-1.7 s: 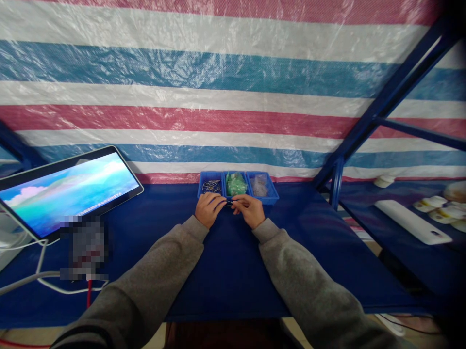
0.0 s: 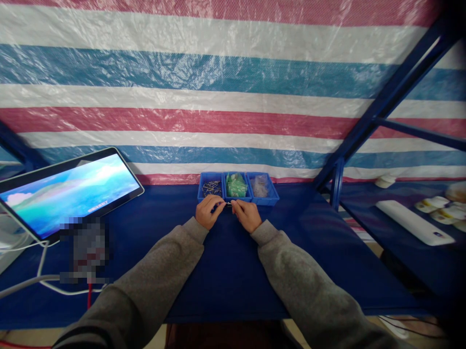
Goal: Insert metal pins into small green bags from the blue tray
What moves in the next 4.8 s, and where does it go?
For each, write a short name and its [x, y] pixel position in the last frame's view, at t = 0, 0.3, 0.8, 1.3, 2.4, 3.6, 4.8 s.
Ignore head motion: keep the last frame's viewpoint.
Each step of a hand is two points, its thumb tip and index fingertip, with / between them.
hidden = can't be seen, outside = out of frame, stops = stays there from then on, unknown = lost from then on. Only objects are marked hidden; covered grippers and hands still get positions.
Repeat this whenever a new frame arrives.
right hand: [233, 202]/[234, 214] [231, 205]/[231, 209] [232, 203]/[232, 208] [234, 201]/[234, 207] [232, 204]/[231, 206] [232, 203]/[232, 211] [234, 202]/[232, 204]

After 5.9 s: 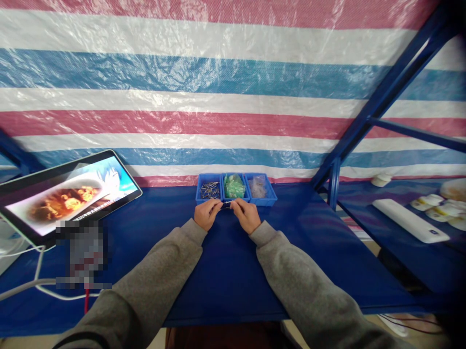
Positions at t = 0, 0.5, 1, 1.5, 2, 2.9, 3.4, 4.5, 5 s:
left hand: [222, 206]/[223, 207] [223, 207]/[222, 207] [224, 208]/[222, 210] [220, 206]/[221, 207] [223, 208]/[224, 207] [222, 206]/[224, 206] [221, 206]/[221, 209] [210, 200]/[216, 198] [219, 203]/[222, 200]
right hand: [232, 204]/[231, 209] [231, 206]/[231, 214] [231, 205]/[231, 214] [230, 206]/[236, 218] [232, 204]/[236, 215] [230, 205]/[231, 214] [228, 209]/[230, 218] [225, 211]/[223, 209] [227, 210]/[228, 208]

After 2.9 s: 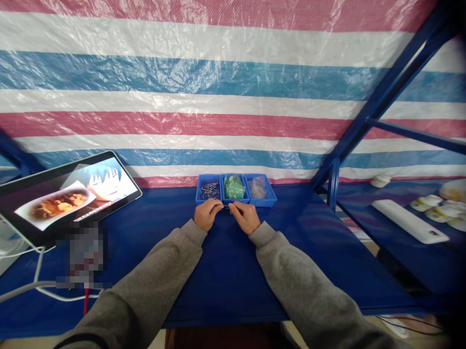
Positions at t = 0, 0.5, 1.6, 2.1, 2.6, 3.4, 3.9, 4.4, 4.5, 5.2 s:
thin metal pin: [226, 206] [224, 207] hidden hidden [228, 229] stops
thin metal pin: hidden hidden [220, 211] [223, 209] [225, 204] [224, 206] [225, 205] [226, 207] [226, 206] [231, 208]
left hand: [222, 207]/[224, 207] [220, 206]/[221, 210] [210, 200]/[216, 199] [219, 204]/[222, 200] [221, 205]/[221, 204] [221, 205]/[221, 206] [222, 208]/[222, 209] [223, 209]/[225, 207] [223, 208]/[224, 206] [216, 203]/[218, 204]
right hand: [230, 206]/[231, 214] [227, 210]/[230, 219] [224, 212]/[223, 210] [227, 210]/[227, 209] [230, 205]/[230, 205] [230, 206]/[229, 208] [230, 206]/[228, 207] [229, 207]/[229, 212] [229, 206]/[231, 213] [231, 228]/[238, 226]

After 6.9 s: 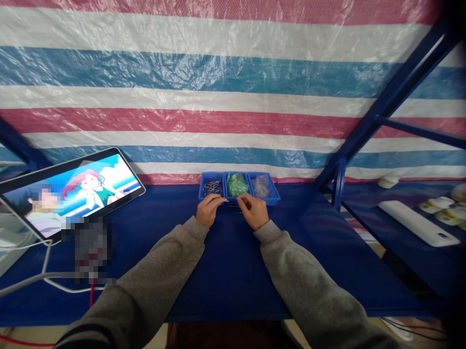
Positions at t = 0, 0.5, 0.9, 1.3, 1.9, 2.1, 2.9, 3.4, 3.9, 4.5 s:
right hand: [240, 199]/[239, 202] [232, 205]/[232, 204] [230, 209]/[230, 207] [236, 202]/[235, 204] [233, 205]/[232, 208] [233, 205]/[233, 210] [236, 202]/[236, 206] [230, 209]/[229, 209] [235, 204]/[236, 207] [238, 210]/[240, 209]

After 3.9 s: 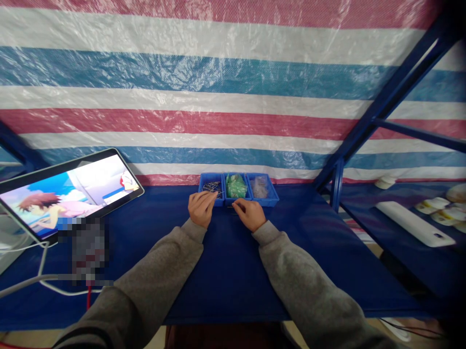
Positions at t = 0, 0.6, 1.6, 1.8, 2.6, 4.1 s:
left hand: [215, 200]/[219, 195] [218, 199]/[222, 194] [223, 204]/[226, 199] [222, 203]/[226, 199] [228, 208]/[227, 207] [226, 207]/[226, 205]

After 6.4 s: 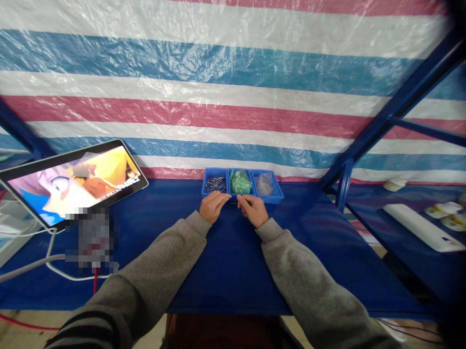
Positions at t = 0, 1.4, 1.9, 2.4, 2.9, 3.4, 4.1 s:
thin metal pin: [234, 197] [231, 200] [233, 200] [240, 196] [241, 206] [234, 202] [232, 200]
left hand: [227, 200]/[232, 197] [229, 201]/[228, 204] [230, 202]/[230, 202] [219, 191]/[217, 190] [221, 193]/[225, 189] [231, 203]/[233, 201] [230, 201]/[227, 205]
right hand: [239, 197]/[240, 209] [235, 201]/[235, 205] [236, 199]/[237, 209] [240, 196]/[242, 206] [245, 209]/[246, 209] [237, 203]/[236, 203] [236, 201]/[236, 206]

